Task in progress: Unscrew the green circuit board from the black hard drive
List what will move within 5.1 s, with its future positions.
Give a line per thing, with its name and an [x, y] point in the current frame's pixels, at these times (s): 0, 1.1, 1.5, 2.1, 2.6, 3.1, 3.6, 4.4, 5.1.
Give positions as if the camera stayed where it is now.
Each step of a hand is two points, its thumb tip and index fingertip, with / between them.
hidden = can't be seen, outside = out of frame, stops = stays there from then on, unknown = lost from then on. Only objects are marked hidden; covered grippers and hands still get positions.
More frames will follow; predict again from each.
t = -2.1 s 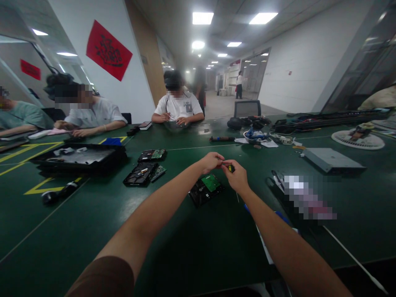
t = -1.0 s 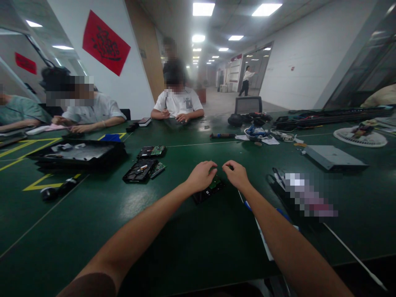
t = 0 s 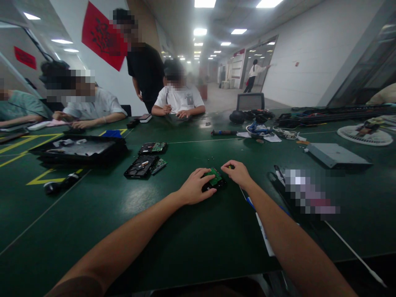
black hard drive with green circuit board: [211, 182] [208, 183] [207, 183] [207, 182] [207, 183] [207, 183] [206, 183] [208, 183] [212, 191]
yellow and black screwdriver: [231, 167] [227, 169] [227, 170] [226, 172] [226, 172] [226, 172] [225, 173] [226, 170] [236, 158]
left hand: [215, 191]/[217, 175] [212, 191]/[210, 175] [210, 192]/[211, 179] [211, 190]/[210, 174] [211, 191]/[209, 175] [211, 195]/[209, 175] [210, 194]/[209, 175] [212, 192]/[210, 175] [213, 208]/[213, 183]
right hand: [222, 167]/[223, 168] [218, 172]/[220, 172] [217, 172]/[218, 172] [217, 176]/[217, 176] [218, 174]/[218, 174] [217, 176]/[217, 176] [216, 177]/[217, 176] [219, 172]/[220, 172] [233, 156]/[237, 145]

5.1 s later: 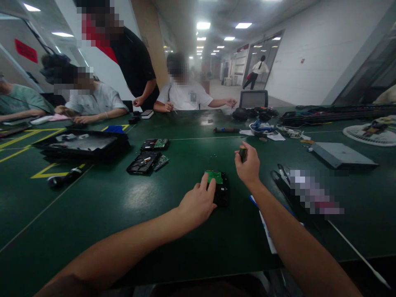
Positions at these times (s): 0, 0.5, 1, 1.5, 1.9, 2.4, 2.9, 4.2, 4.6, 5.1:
black hard drive with green circuit board: [217, 189] [219, 189] [219, 189] [219, 189] [221, 185] stops
yellow and black screwdriver: [242, 155] [234, 155] [232, 156] [233, 155] [233, 154] [237, 153] [234, 153] [231, 154] stops
left hand: [217, 205]/[218, 181] [215, 182]/[210, 164] [215, 182]/[217, 171] [216, 185]/[216, 171] [218, 182]/[217, 169] [218, 177]/[218, 167] [217, 175]/[217, 166] [217, 174]/[219, 169] stops
right hand: [239, 154]/[243, 142] [232, 156]/[233, 141] [230, 158]/[231, 143] [229, 155]/[236, 141] [230, 155]/[237, 141] [234, 154]/[241, 141] [233, 154]/[240, 138] [230, 156]/[233, 141] stops

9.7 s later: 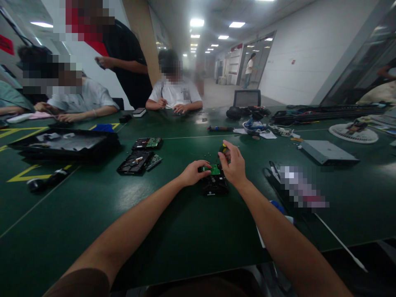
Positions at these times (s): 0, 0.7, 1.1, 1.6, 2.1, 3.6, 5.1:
right hand: [221, 154]/[223, 141] [222, 150]/[218, 147] [227, 147]/[220, 146] [227, 146]/[218, 149] [224, 148]/[221, 150] stops

